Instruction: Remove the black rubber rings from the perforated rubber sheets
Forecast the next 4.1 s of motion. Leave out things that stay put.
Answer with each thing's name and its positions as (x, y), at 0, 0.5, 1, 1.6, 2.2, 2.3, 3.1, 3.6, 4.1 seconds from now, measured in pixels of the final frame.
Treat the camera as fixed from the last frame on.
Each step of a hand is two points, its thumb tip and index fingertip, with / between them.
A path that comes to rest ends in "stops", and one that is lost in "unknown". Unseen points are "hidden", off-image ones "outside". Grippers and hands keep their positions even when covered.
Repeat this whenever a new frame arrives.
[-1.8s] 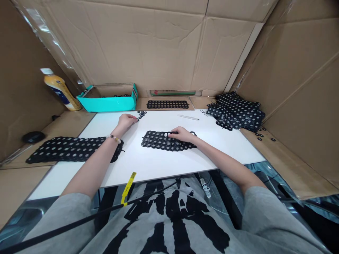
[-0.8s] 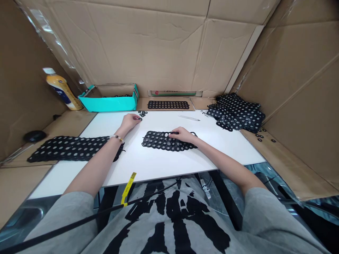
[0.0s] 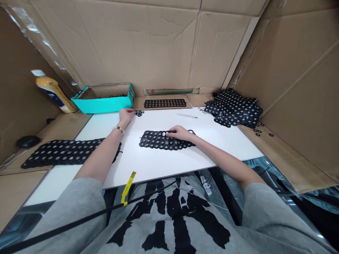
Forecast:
black perforated rubber sheet: (166, 141) (166, 141) (169, 138) (171, 138) stops
left hand: (135, 112)/(134, 111) (134, 114)/(135, 111) (155, 124)/(158, 123) (166, 127)/(167, 126) (154, 118)/(153, 117) (143, 113)/(143, 112) (169, 132)/(168, 128) (164, 127)/(165, 127) (136, 112)/(134, 104)
right hand: (165, 134)/(174, 136) (166, 134)/(172, 137) (169, 131)/(166, 132) (167, 129)/(171, 133) (168, 128)/(175, 132) (168, 129)/(175, 132) (169, 129)/(166, 131) (167, 128)/(172, 133) (167, 129)/(172, 133)

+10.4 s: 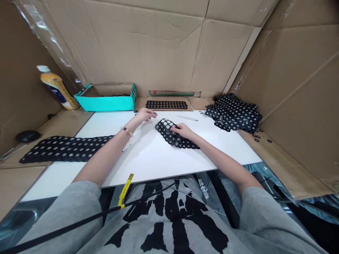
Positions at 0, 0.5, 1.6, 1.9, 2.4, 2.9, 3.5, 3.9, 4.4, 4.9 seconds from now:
left hand: (156, 116)/(155, 117) (137, 113)/(137, 109) (169, 131)/(169, 130) (154, 113)/(153, 113) (135, 114)/(134, 110) (135, 115)/(134, 115) (171, 131)/(170, 130) (162, 121)/(161, 121) (134, 114)/(134, 114) (144, 110)/(144, 110)

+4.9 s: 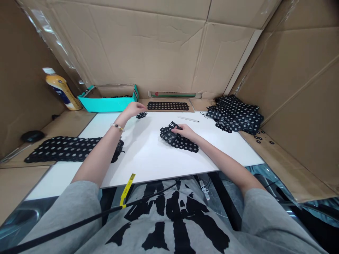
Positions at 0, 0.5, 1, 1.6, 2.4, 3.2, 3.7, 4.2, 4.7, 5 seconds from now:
left hand: (146, 111)/(146, 111) (173, 128)/(171, 128) (138, 111)/(137, 112) (170, 126)/(169, 125) (141, 110)/(138, 112) (176, 132)/(172, 132) unknown
right hand: (171, 130)/(174, 132) (173, 126)/(172, 130) (172, 131)/(175, 132) (172, 129)/(175, 132) (172, 130)/(173, 132) (172, 125)/(173, 131) (172, 131)/(174, 132) (172, 127)/(174, 132) (173, 123)/(173, 130) (172, 132)/(178, 132)

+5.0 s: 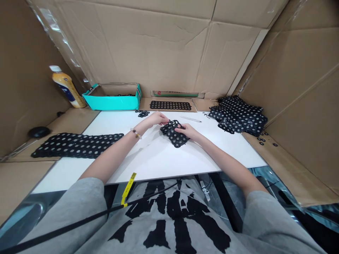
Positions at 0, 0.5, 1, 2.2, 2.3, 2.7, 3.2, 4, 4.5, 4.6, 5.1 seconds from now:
left hand: (168, 120)/(166, 122) (135, 114)/(136, 112) (134, 116)/(134, 113) unknown

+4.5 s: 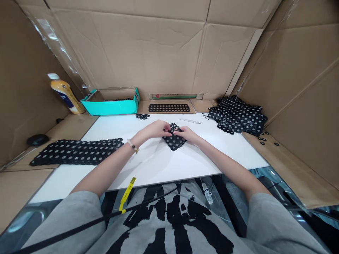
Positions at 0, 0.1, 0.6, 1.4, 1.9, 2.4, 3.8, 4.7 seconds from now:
black perforated rubber sheet: (174, 137) (174, 140) (168, 136) (168, 135) (167, 134) (165, 133) (166, 134) (168, 136)
small black rubber ring: hidden hidden (145, 124) (147, 116) hidden hidden hidden hidden
left hand: (171, 135)/(170, 133) (172, 136)/(170, 136) (147, 124)/(145, 127) (147, 115)/(145, 118) (163, 130)/(163, 130) (143, 122)/(141, 115) (171, 140)/(170, 138) (170, 139)/(170, 136)

